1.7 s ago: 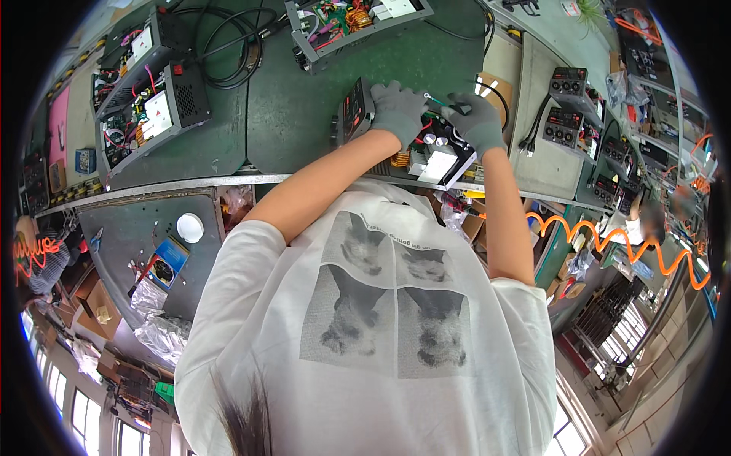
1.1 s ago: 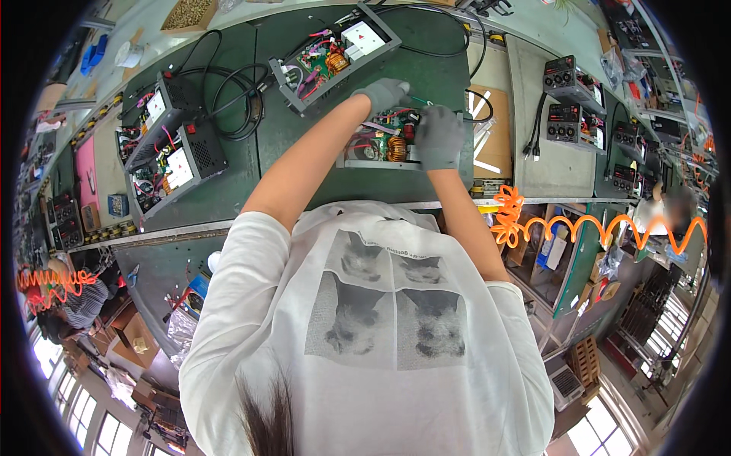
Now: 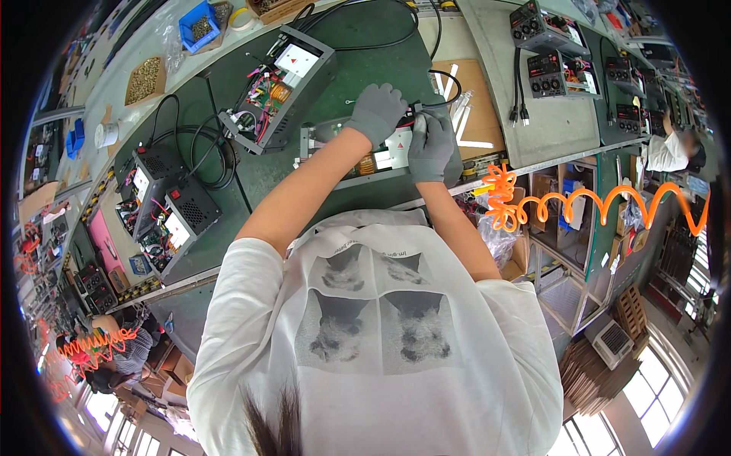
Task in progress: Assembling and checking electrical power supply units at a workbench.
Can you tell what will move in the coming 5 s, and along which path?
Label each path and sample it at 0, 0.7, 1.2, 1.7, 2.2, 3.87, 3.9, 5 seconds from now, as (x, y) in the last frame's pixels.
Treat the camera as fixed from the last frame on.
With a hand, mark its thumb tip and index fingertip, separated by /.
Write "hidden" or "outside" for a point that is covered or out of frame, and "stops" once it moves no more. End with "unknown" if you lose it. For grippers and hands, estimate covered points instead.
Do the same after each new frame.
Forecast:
open grey power supply unit: (376, 149) (374, 151) (374, 150) (373, 149) (376, 149) (373, 149) (372, 150) (364, 177)
left hand: (391, 114)/(394, 108) (396, 118)/(395, 113) (393, 115)/(395, 109) (405, 126)/(404, 116) (397, 124)/(397, 117) (398, 117)/(397, 113) (399, 117)/(397, 112) (319, 197)/(314, 190)
right hand: (419, 119)/(421, 114) (417, 117)/(419, 113) (415, 119)/(418, 117) (414, 120)/(417, 117) (409, 117)/(413, 111) (412, 116)/(422, 116) (412, 117)/(422, 114) (338, 161)/(332, 144)

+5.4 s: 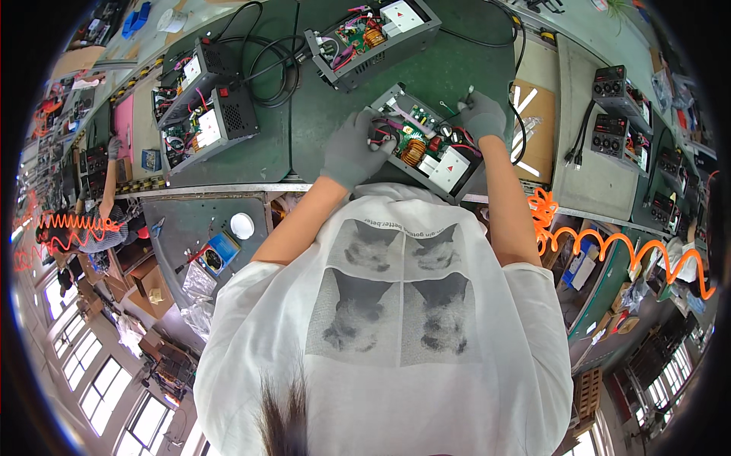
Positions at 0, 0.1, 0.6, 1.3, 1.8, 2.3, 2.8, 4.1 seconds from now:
left hand: (395, 145)/(379, 125) (401, 147)/(381, 121) (392, 158)/(386, 135) (383, 124)/(377, 122) (379, 134)/(358, 109) (384, 135)/(365, 111) (376, 135)/(364, 117) (370, 135)/(355, 111)
right hand: (457, 109)/(461, 101) (468, 107)/(476, 97) (402, 123)/(399, 112) (393, 130)/(391, 119) (400, 128)/(405, 120) (406, 126)/(409, 121) (392, 128)/(396, 123) (379, 150)/(388, 134)

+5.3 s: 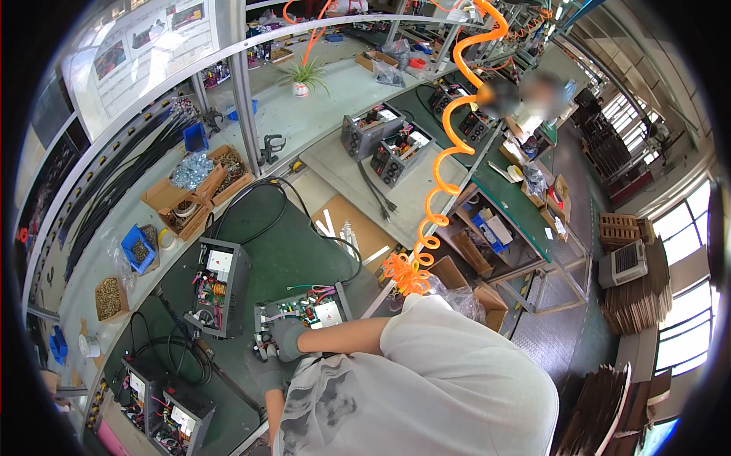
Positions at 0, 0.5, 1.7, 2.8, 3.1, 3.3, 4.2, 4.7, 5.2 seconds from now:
open grey power supply unit: (302, 320) (300, 321) (301, 327) (298, 337) (300, 325) (303, 324) stops
left hand: (270, 346)/(251, 343) (265, 349)/(249, 346) outside unknown
right hand: (284, 352)/(282, 336) (278, 353)/(278, 340) (287, 364)/(284, 348) (291, 363)/(286, 346) (287, 362)/(280, 345) (280, 345)/(275, 342) (284, 334)/(282, 327) stops

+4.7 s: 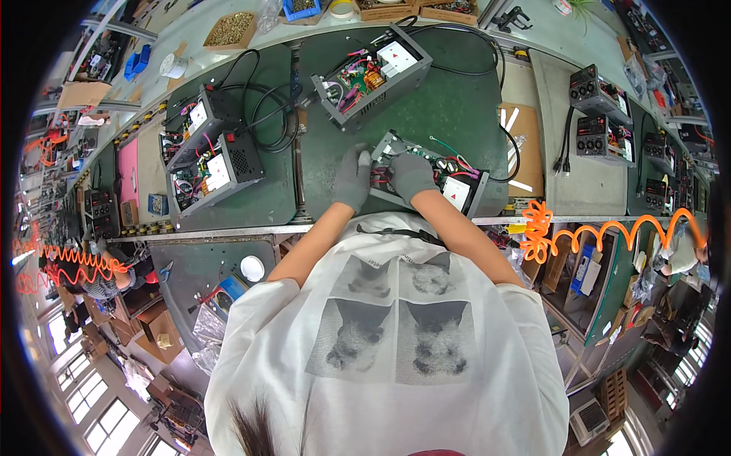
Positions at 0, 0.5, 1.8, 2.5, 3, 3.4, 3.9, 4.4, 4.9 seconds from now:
left hand: (365, 154)/(362, 147) (366, 154)/(365, 148) (367, 155)/(366, 149) (374, 183)/(363, 160) (377, 180)/(375, 156) (367, 171)/(370, 160) (377, 175)/(379, 165) (362, 170)/(358, 155) (363, 171)/(362, 161)
right hand: (395, 176)/(397, 171) (394, 174)/(399, 168) (395, 160)/(403, 155) (398, 181)/(395, 168) (398, 177)/(399, 167) (398, 168)/(397, 163) (394, 174)/(394, 168) (390, 168)/(396, 166) (387, 168)/(391, 165)

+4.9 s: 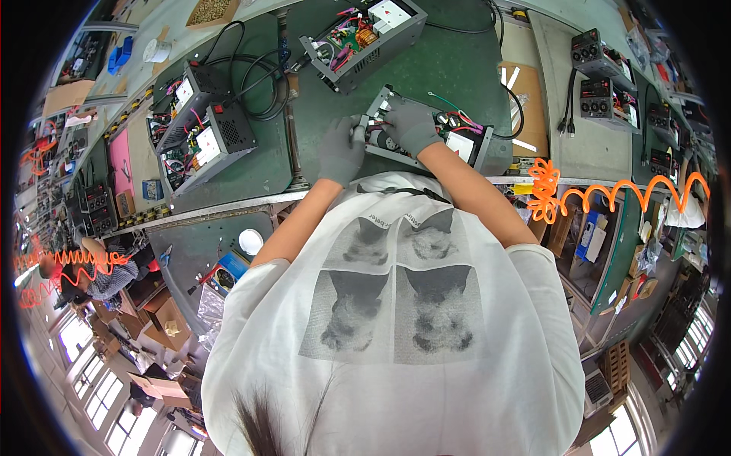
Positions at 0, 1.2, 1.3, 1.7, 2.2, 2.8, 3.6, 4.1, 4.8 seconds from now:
left hand: (360, 130)/(358, 120) (382, 134)/(375, 127) (382, 134)/(377, 128) (390, 128)/(386, 125) (375, 124)/(365, 91) (372, 126)/(371, 96) (371, 127)/(369, 98) (372, 123)/(365, 105) (379, 99)/(379, 85)
right hand: (385, 127)/(389, 124) (403, 117)/(399, 113) (401, 114)/(398, 115) (396, 119)/(398, 119) (398, 106)/(404, 106) (399, 107)/(402, 107) (395, 108)/(400, 107) (383, 109)/(390, 112) (384, 107)/(386, 106)

